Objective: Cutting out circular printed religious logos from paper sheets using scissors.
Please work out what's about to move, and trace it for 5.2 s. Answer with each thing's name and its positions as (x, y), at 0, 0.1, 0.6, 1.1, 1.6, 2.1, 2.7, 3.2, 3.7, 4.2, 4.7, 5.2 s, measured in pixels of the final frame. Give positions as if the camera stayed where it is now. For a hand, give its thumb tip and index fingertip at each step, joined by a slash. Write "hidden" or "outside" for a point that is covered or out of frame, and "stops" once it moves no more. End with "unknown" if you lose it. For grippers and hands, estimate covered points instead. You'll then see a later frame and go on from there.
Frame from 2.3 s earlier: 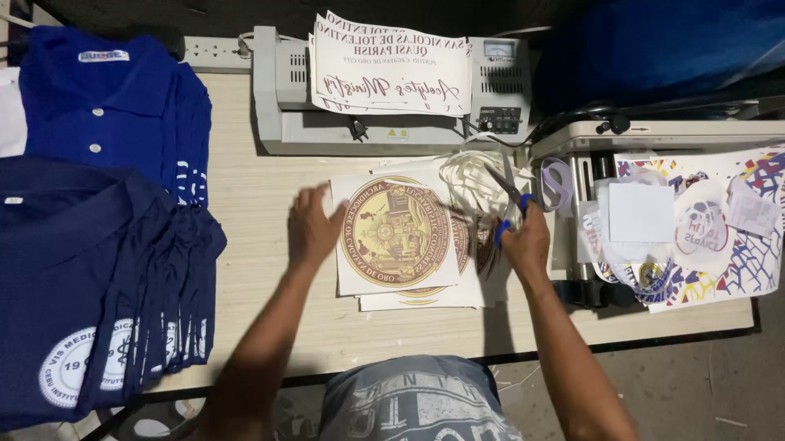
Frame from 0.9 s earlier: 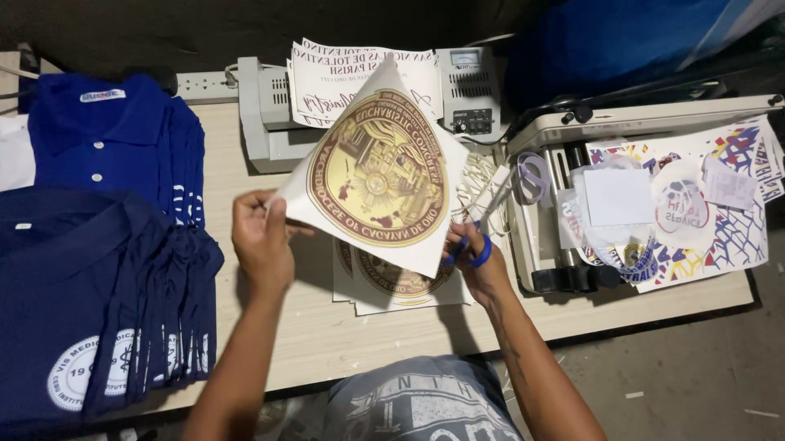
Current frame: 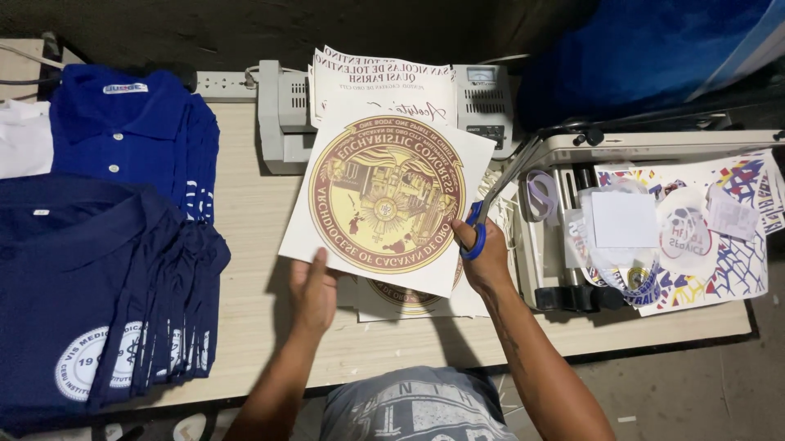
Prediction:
paper sheet with round gold and maroon logo: (388, 196) (383, 197) (364, 190) (296, 123) (315, 129) (312, 131) (315, 134) (312, 135) (322, 147) (323, 152) (336, 160) (341, 165)
blue-handled scissors: (482, 213) (482, 209) (475, 185) (420, 255) (420, 253) (421, 253) (421, 251) (420, 251) (428, 241) (424, 241) (435, 239) (438, 235)
left hand: (320, 252)/(321, 238) (345, 261)/(342, 239) (388, 255)/(404, 251) (346, 198)/(361, 188) (358, 204)/(376, 197) (359, 206)/(381, 204) (358, 207)/(381, 215) (359, 214)/(379, 226) (368, 223)/(389, 241) (369, 227)/(387, 241) (370, 237)/(385, 256) (374, 240)/(392, 254)
right hand: (456, 222)/(456, 222) (453, 220)/(454, 221) (447, 202)/(448, 202) (404, 289)/(406, 280) (401, 285)/(403, 281) (403, 283)/(405, 284) (403, 278)/(408, 285) (404, 283)/(407, 287) (408, 267)/(412, 277) (407, 269)/(411, 276) (413, 260)/(415, 268) (415, 251)/(415, 260)

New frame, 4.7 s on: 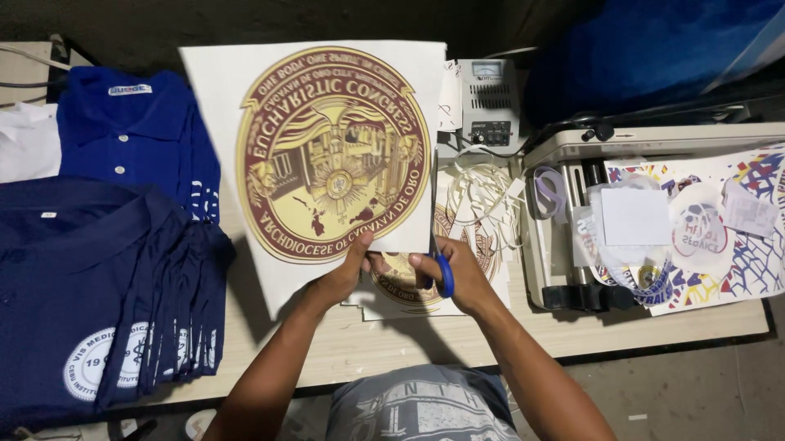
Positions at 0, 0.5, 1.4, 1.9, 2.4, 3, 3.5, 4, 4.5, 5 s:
paper sheet with round gold and maroon logo: (334, 157) (339, 161) (342, 170) (353, 181) (354, 180) (348, 179) (387, 218) (367, 185) (300, 136) (298, 128)
blue-handled scissors: (434, 235) (437, 231) (437, 215) (446, 204) (447, 201) (470, 192) (492, 187) (475, 195) (439, 247) (423, 251)
left hand: (368, 234)/(384, 253) (372, 237)/(391, 251) (372, 246)/(387, 259) (380, 251)/(388, 283) (377, 253)/(395, 279) (356, 256)/(359, 240) (305, 229)/(324, 219) (408, 254)/(417, 229) (363, 200)/(377, 186) (365, 195)/(380, 178)
right hand: (412, 257)/(414, 265) (413, 248)/(414, 257) (412, 235)/(412, 239) (421, 221)/(416, 222) (419, 218)/(421, 230) (448, 203)/(439, 206) (461, 218)/(468, 219) (441, 215)/(443, 214) (421, 277)/(423, 268) (407, 285)/(411, 287)

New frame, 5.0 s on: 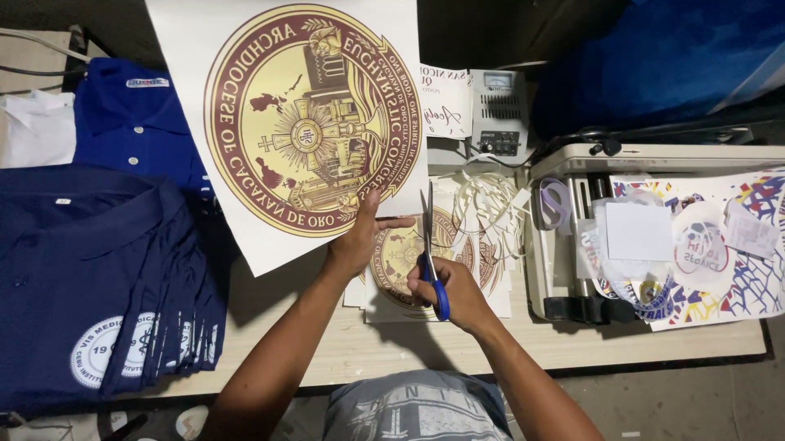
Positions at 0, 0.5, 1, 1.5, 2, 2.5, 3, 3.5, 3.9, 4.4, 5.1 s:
paper sheet with round gold and maroon logo: (313, 123) (309, 119) (324, 122) (325, 132) (326, 134) (336, 146) (345, 155) (341, 154) (347, 163) (348, 166) (362, 162)
blue-handled scissors: (428, 251) (428, 248) (432, 247) (435, 241) (435, 237) (443, 236) (446, 230) (446, 222) (451, 217) (453, 209) (485, 189)
left hand: (374, 192)/(389, 177) (375, 190)/(391, 175) (383, 194)/(405, 200) (386, 207)/(407, 213) (388, 207)/(407, 212) (392, 218)/(413, 235) (394, 223)/(409, 242) (394, 224)/(409, 242) (395, 232)/(412, 249) (399, 235)/(411, 253) (381, 244)/(395, 251)
right hand: (410, 283)/(413, 286) (411, 278)/(414, 286) (410, 276)/(416, 285) (413, 269)/(417, 277) (413, 265)/(419, 275) (418, 256)/(422, 266) (421, 249)/(419, 253) (419, 241)/(418, 246) (424, 235)/(423, 239) (426, 228)/(422, 226) (470, 213)/(464, 222)

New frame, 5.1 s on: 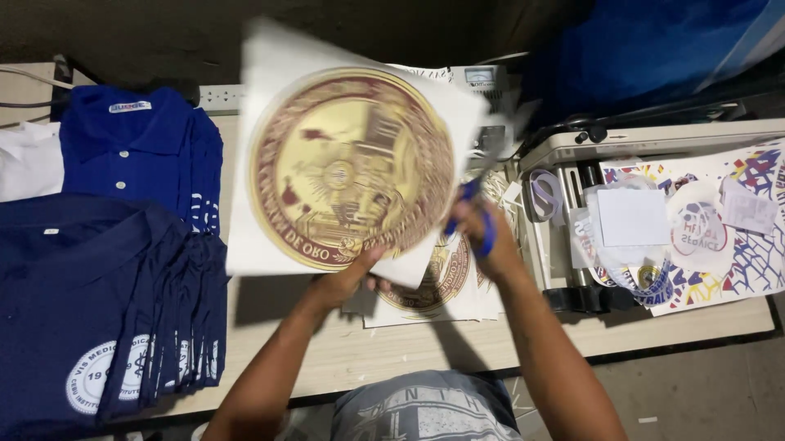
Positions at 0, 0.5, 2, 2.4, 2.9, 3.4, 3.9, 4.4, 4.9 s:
paper sheet with round gold and maroon logo: (351, 169) (385, 168) (306, 118) (304, 115) (307, 112) (309, 114) (308, 112) (326, 122) (320, 130)
blue-handled scissors: (476, 186) (517, 171) (427, 248) (427, 246) (426, 249) (427, 246) (426, 243) (429, 235) (432, 232)
left hand: (377, 249)/(391, 254) (314, 216)/(334, 199) (371, 192)/(386, 178) (371, 191)/(384, 177) (372, 188)/(387, 174) (373, 190)/(386, 176) (374, 189)/(389, 177) (381, 200)/(398, 209) (386, 205)/(401, 208)
right hand: (462, 211)/(458, 220) (483, 201)/(489, 196) (409, 282)/(412, 281) (409, 278)/(412, 284) (407, 284)/(409, 278) (407, 280)/(411, 282) (406, 273)/(413, 284) (407, 267)/(413, 275) (411, 261)/(416, 271)

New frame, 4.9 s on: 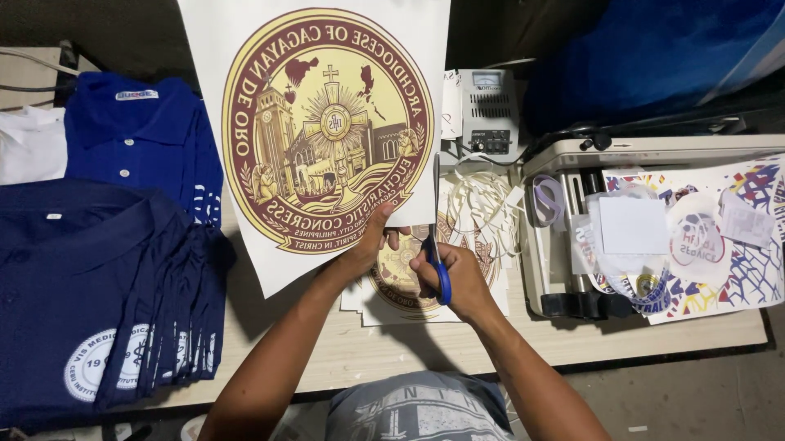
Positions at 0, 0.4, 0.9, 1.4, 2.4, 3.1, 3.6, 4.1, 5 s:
paper sheet with round gold and maroon logo: (328, 129) (342, 141) (341, 146) (351, 161) (359, 169) (368, 178) (367, 185) stops
blue-handled scissors: (435, 233) (441, 234) (443, 232) (450, 221) (453, 206) (457, 201) (456, 201) (501, 185) (479, 197)
left hand: (391, 204)/(405, 208) (393, 217)/(412, 224) (394, 219)/(413, 226) (399, 230)/(414, 241) (398, 240)/(416, 247) (401, 247)/(413, 259) (400, 252)/(412, 261) (374, 260)/(383, 257) (402, 238)/(419, 238)
right hand: (413, 261)/(418, 272) (417, 255)/(422, 264) (416, 248)/(414, 254) (424, 240)/(425, 247) (427, 222)/(422, 220) (430, 211)/(426, 213) (429, 210)/(425, 209) (481, 199)/(471, 207) (448, 219)/(453, 215)

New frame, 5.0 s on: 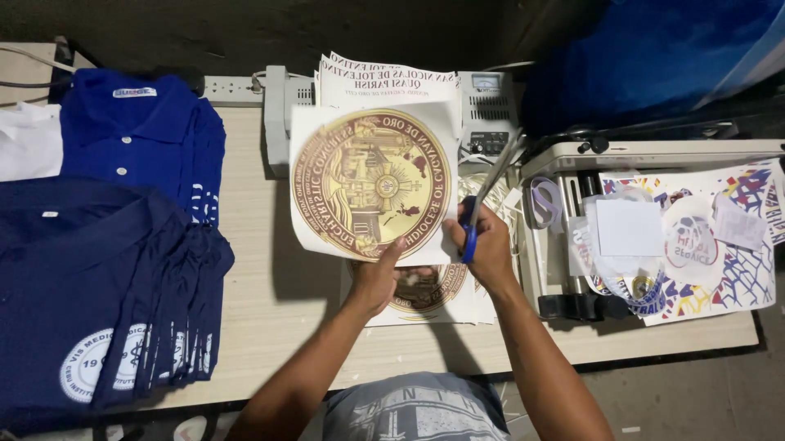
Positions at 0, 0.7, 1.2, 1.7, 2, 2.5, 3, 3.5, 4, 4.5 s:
paper sheet with round gold and maroon logo: (373, 185) (301, 121) (308, 121) (308, 120) (308, 117) (310, 115) (325, 126) (324, 129) (334, 139) (343, 150)
blue-handled scissors: (478, 201) (422, 255) (425, 251) (424, 251) (425, 249) (426, 246) (430, 237) (431, 235) (438, 232) (443, 221)
left hand: (401, 240)/(418, 240) (362, 191)/(367, 180) (368, 193)/(387, 186) (368, 193)/(388, 185) (369, 190)/(394, 190) (372, 192)/(388, 202) (375, 208)/(393, 218) (376, 207)/(393, 220) (379, 217)/(394, 228) (384, 224)/(400, 235)
right hand: (447, 222)/(453, 218) (406, 289)/(409, 285) (409, 284)/(410, 283) (407, 282)/(408, 283) (407, 277)/(410, 286) (406, 276)/(413, 285) (409, 264)/(414, 274) (409, 263)/(415, 273) (412, 247)/(414, 257) (418, 240)/(422, 250)

